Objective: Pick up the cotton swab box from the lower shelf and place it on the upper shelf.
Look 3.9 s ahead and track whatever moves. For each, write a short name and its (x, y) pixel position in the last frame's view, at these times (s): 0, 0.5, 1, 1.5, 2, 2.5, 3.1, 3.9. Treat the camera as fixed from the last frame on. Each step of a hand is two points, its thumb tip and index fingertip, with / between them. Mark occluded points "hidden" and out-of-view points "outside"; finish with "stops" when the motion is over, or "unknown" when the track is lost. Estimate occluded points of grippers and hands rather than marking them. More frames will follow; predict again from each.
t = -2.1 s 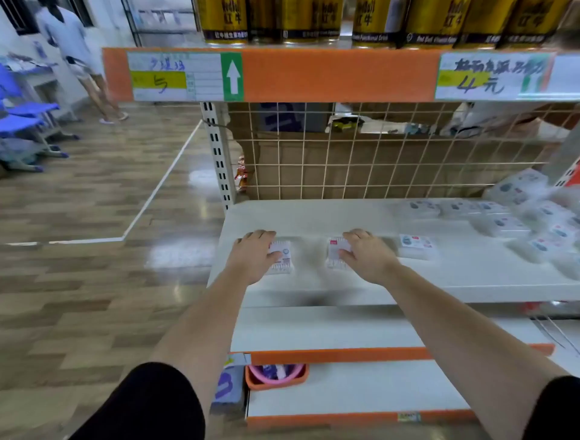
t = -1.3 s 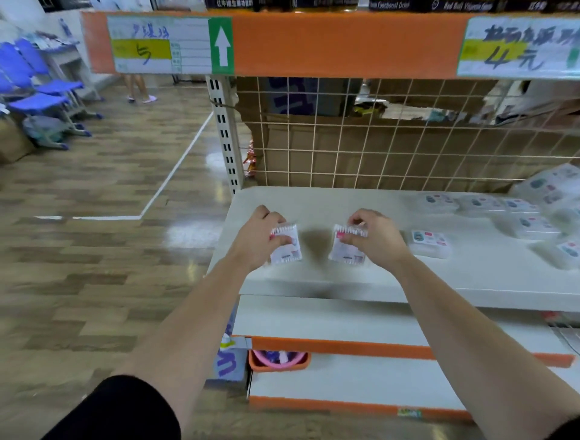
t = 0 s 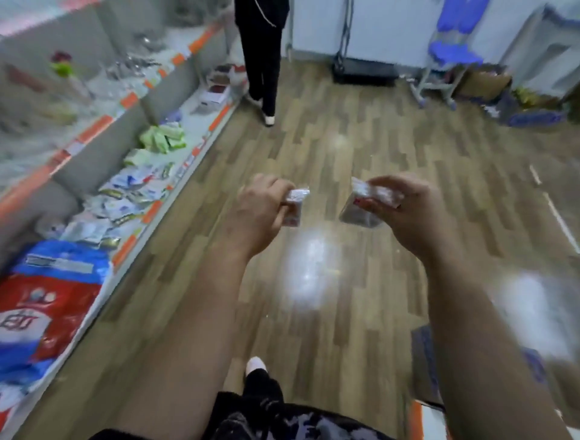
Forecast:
cotton swab pack: (293, 207) (132, 158) (69, 107) outside outside outside outside outside
cotton swab pack: (367, 203) (166, 119) (93, 63) outside outside outside outside outside
left hand: (275, 203)/(282, 189) (121, 157)/(117, 141) (56, 98)/(47, 88) outside outside outside outside outside
right hand: (346, 195)/(355, 182) (172, 127)/(176, 117) (99, 72)/(99, 63) (10, 27)/(3, 16) outside outside outside outside

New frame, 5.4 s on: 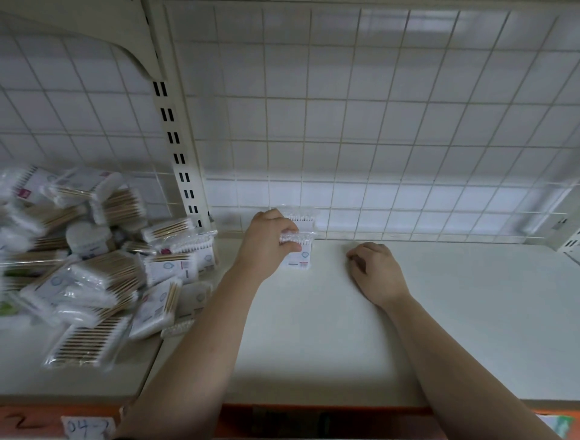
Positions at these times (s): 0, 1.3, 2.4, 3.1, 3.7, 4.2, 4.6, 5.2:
cotton swab pack: (296, 250) (297, 235) stops
cotton swab pack: (170, 269) (170, 269) (170, 269) (158, 268) (208, 255) (243, 262) (252, 266) (262, 268)
cotton swab pack: (156, 308) (156, 308) (156, 308) (156, 308) (164, 308) (183, 314) (188, 320) (187, 314)
left hand: (300, 247)/(295, 232) (275, 221)/(271, 209) (103, 281)/(112, 268) (100, 285)/(107, 273) (148, 297)/(163, 276) (178, 305)/(177, 267) (188, 311)/(180, 279) (195, 304)/(185, 270)
right hand: (356, 261)/(350, 258) (341, 243)/(332, 233) (175, 259)/(173, 253) (155, 269)/(155, 250) (209, 248)/(216, 232) (247, 260)/(254, 247) (260, 264)/(266, 253) (275, 262)/(274, 251)

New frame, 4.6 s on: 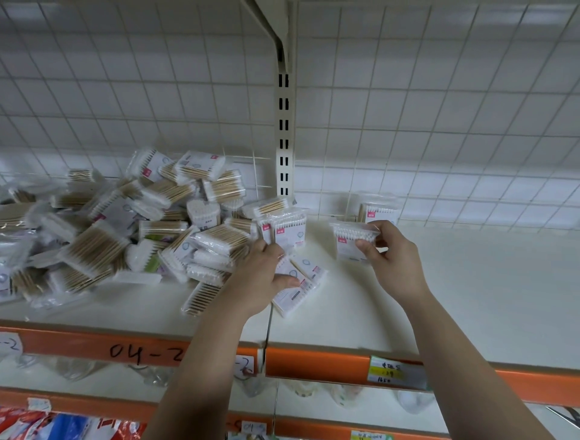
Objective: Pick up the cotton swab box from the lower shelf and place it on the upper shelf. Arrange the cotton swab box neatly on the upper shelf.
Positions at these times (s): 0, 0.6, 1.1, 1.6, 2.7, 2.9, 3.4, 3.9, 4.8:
cotton swab pack: (353, 241) (366, 243) (394, 247) (388, 231) (394, 222) (394, 222) (394, 222) hidden hidden
cotton swab pack: (290, 287) (299, 280) (348, 263) (356, 263) (368, 257) (380, 249) (389, 242) (387, 241) (386, 229)
left hand: (300, 277)/(285, 251) (315, 269)/(301, 241) (361, 260)/(343, 242) (361, 262)/(354, 252) (365, 254)/(362, 242) (377, 246)/(374, 231) (390, 237)/(383, 224) (383, 233)/(378, 223) (369, 220)/(368, 209)
right hand: (361, 240)/(365, 230) (374, 238)/(375, 229) (398, 244)/(408, 234) (392, 229)/(402, 224) (401, 232)/(406, 220) (418, 245)/(412, 233) (418, 247)/(410, 245) (418, 247)/(411, 243) (433, 226)/(424, 219)

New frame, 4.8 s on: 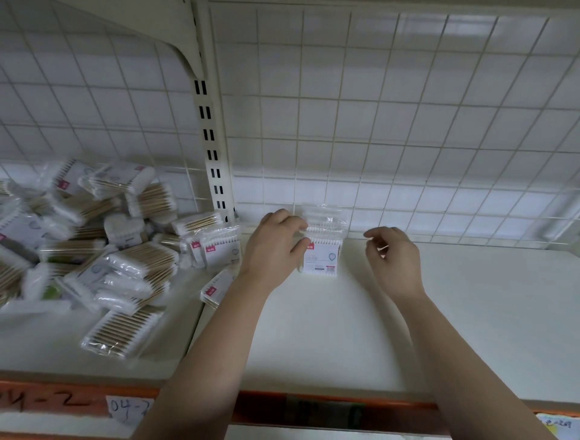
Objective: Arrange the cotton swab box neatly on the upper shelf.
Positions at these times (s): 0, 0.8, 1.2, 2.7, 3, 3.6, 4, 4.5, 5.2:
cotton swab pack: (218, 288) (218, 288) (216, 297) (260, 279) (262, 279) (267, 281) (310, 272) (317, 270) (322, 265)
cotton swab pack: (221, 249) (221, 249) (221, 249) (226, 246) (226, 249) (232, 256) (255, 267) (268, 275) (272, 279)
left hand: (303, 237)/(303, 225) (197, 262)/(199, 249) (183, 271)/(186, 260) (225, 244)/(222, 231) (228, 250)/(223, 238) (231, 250)/(230, 235) (253, 261)/(255, 247) (265, 270)/(267, 254) (270, 273)/(273, 258)
right hand: (372, 243)/(363, 235) (247, 264)/(237, 261) (216, 290)/(215, 275) (267, 275)/(264, 258) (269, 276)/(268, 260) (278, 273)/(277, 260) (317, 266)/(323, 255) (324, 266)/(322, 248) (331, 261)/(327, 242)

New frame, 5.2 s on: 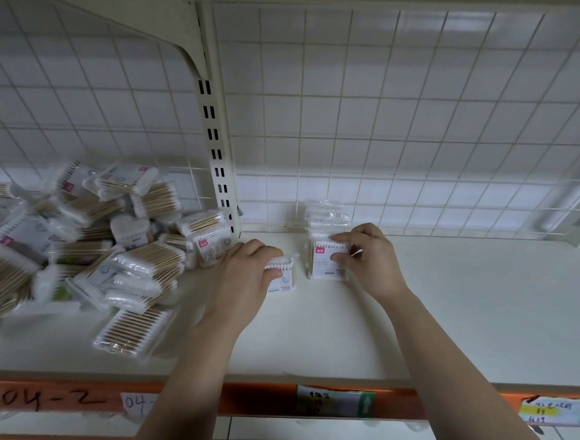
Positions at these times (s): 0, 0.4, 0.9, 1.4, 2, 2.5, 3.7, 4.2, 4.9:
cotton swab pack: (328, 259) (328, 259) (338, 253) (338, 253) hidden hidden hidden hidden hidden
cotton swab pack: (279, 275) (280, 275) (309, 275) (333, 273) (336, 269) (331, 264) stops
cotton swab pack: (150, 259) (150, 259) (150, 259) (150, 259) (150, 259) (150, 259) (150, 259) (144, 261) (159, 244)
left hand: (276, 269)/(279, 255) (278, 268)/(279, 254) (306, 267)/(303, 255) (333, 269)/(328, 256) (335, 260)/(332, 246) (328, 250)/(321, 231) (122, 282)/(122, 269) (87, 293)/(91, 281) (105, 289)/(106, 276)
right hand: (336, 256)/(331, 237) (334, 255)/(335, 235) (358, 261)/(357, 241) (376, 275)/(371, 271) (377, 273)/(370, 270) (387, 246)/(379, 233) (187, 260)/(178, 248) (124, 282)/(132, 260) (148, 242)/(149, 229)

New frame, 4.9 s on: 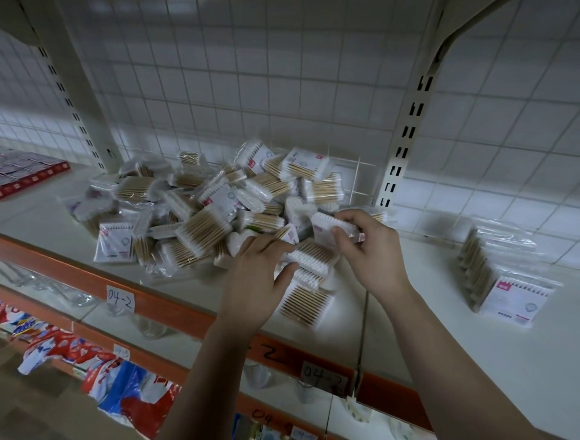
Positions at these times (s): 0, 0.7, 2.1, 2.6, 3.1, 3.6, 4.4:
cotton swab pack: (333, 230) (382, 255) (433, 273) (535, 314) (544, 328) (534, 321) (530, 315)
cotton swab pack: (313, 257) (321, 256) (363, 256) (441, 292) (462, 309) (471, 311) (484, 317)
left hand: (294, 262)/(292, 250) (319, 263)/(320, 253) (370, 257)/(368, 241) (459, 287)/(446, 273) (481, 302)/(463, 289) (492, 307)/(470, 295) (502, 312)/(483, 296)
right hand: (336, 228)/(336, 215) (388, 251)/(393, 241) (435, 270)/(441, 257) (529, 304)/(545, 292) (548, 318)/(548, 302) (537, 311)/(537, 297) (535, 300)/(538, 286)

